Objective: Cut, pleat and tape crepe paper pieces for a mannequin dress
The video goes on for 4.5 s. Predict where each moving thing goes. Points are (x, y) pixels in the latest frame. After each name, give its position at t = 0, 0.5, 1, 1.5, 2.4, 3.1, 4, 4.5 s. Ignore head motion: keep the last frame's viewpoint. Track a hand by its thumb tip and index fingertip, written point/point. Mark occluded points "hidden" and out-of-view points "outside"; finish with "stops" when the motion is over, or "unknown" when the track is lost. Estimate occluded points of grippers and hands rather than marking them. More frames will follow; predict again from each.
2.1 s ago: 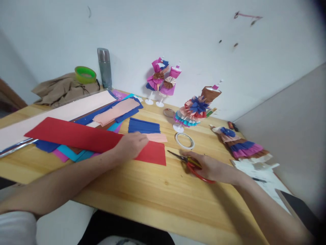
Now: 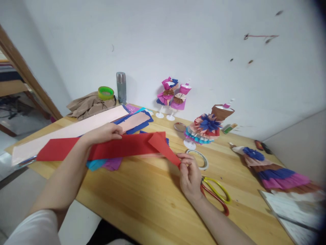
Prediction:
long red crepe paper sheet: (104, 148) (110, 124) (108, 136) stops
small red crepe paper piece: (164, 148) (154, 159) (157, 154) (162, 155) (165, 153) (179, 133) (180, 139) (178, 137)
left hand: (121, 136)/(118, 140) (124, 108)/(119, 107) (154, 131)/(153, 138) (158, 153)/(155, 149) (165, 146)/(158, 143) (174, 121)/(172, 114) (174, 137)/(175, 125) (173, 129)/(172, 119)
right hand: (184, 162)/(179, 165) (176, 166)/(173, 170) (176, 161)/(174, 167) (177, 160)/(176, 153) (184, 150)/(185, 149) (207, 130)/(207, 129) (209, 133)/(206, 131) (210, 132)/(211, 132)

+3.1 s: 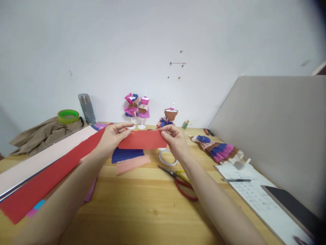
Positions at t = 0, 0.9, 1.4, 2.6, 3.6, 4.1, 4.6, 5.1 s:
left hand: (134, 131)/(133, 125) (138, 145)/(139, 134) (135, 138)/(134, 129) (133, 135)/(135, 131) (134, 139)/(131, 140) (133, 139)/(131, 140) (132, 136)/(132, 136) (132, 137)/(134, 135)

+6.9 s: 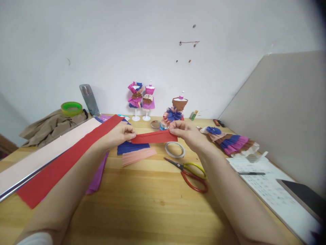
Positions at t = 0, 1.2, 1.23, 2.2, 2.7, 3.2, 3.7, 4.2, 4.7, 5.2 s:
small red crepe paper piece: (153, 137) (153, 148) (153, 148) (154, 139) (153, 139) (154, 143) (152, 145) (150, 140) (150, 137) (149, 135)
left hand: (138, 135)/(135, 138) (151, 145)/(150, 149) (150, 145)/(150, 148) (139, 139)/(142, 137) (138, 138)/(138, 140) (149, 144)/(151, 143) (147, 143)/(145, 147) (141, 137)/(140, 139) (135, 133)/(133, 134) (135, 130)/(131, 134)
right hand: (169, 130)/(173, 133) (158, 142)/(161, 144) (158, 141)/(161, 143) (168, 130)/(174, 133) (169, 131)/(173, 134) (161, 138)/(166, 140) (161, 138)/(165, 141) (165, 133)/(168, 134) (167, 131)/(173, 133) (169, 130)/(172, 133)

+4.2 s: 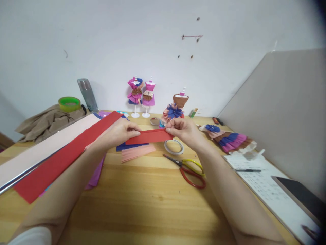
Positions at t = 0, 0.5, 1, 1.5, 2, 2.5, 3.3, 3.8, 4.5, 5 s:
small red crepe paper piece: (150, 137) (150, 134) (149, 132) (150, 130) (151, 130) (151, 122) (151, 114) stops
left hand: (140, 134)/(140, 135) (134, 130)/(133, 130) (134, 126)/(130, 131) (133, 125)/(132, 128) (138, 134)/(134, 128) (136, 121)/(131, 120) (134, 118)/(130, 117) stops
right hand: (165, 130)/(168, 131) (167, 128)/(173, 130) (169, 127)/(173, 130) (168, 126)/(173, 129) (168, 126)/(173, 129) (167, 121)/(171, 124) (172, 119)/(175, 120) (173, 119)/(174, 116) (175, 118)/(174, 117) (174, 119)/(174, 118)

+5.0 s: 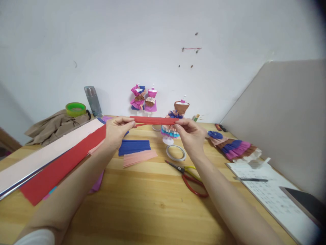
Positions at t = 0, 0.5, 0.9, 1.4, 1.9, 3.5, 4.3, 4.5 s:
small red crepe paper piece: (154, 120) (155, 121) (155, 122) (154, 124) (156, 124) (146, 147) (154, 142) (155, 141)
left hand: (136, 122)/(133, 120) (137, 123)/(134, 120) (135, 123)/(136, 120) (137, 124)/(136, 123) (138, 124)/(136, 122) (154, 146)/(154, 149) (145, 148)/(140, 152) (143, 147)/(137, 152)
right hand: (175, 125)/(176, 125) (174, 125)/(175, 124) (175, 125)/(173, 122) (174, 125)/(174, 125) (175, 125)/(176, 123) (157, 143)/(157, 147) (168, 140)/(169, 142) (169, 139)/(174, 140)

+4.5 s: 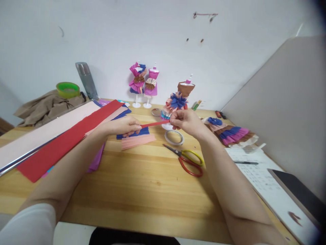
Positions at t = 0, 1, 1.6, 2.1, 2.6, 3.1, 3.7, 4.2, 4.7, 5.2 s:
small red crepe paper piece: (154, 124) (141, 151) (139, 148) (138, 149) (139, 153) (135, 153) (139, 147) (146, 150) stops
pleated peach crepe paper piece: (138, 141) (138, 141) (138, 141) (138, 141) (130, 142) (123, 144) (129, 141) (135, 146) stops
pleated blue crepe paper piece: (137, 133) (137, 133) (137, 133) (137, 133) (137, 133) (137, 132) (138, 134) (134, 139) (132, 141) (135, 137)
left hand: (142, 130)/(135, 134) (122, 130)/(124, 130) (125, 129)/(126, 130) (122, 127)/(124, 127) (119, 125)/(121, 126) (132, 126)/(136, 124) (135, 132)/(138, 134) (138, 134)/(139, 134) (137, 132)/(135, 132) (145, 135)/(136, 133)
right hand: (169, 122)/(174, 123) (160, 142)/(158, 144) (158, 142)/(157, 143) (156, 140)/(154, 142) (155, 141)/(153, 144) (152, 142)/(144, 139) (151, 134)/(147, 135) (151, 132)/(146, 133) (152, 130)/(147, 131) (155, 132)/(150, 131)

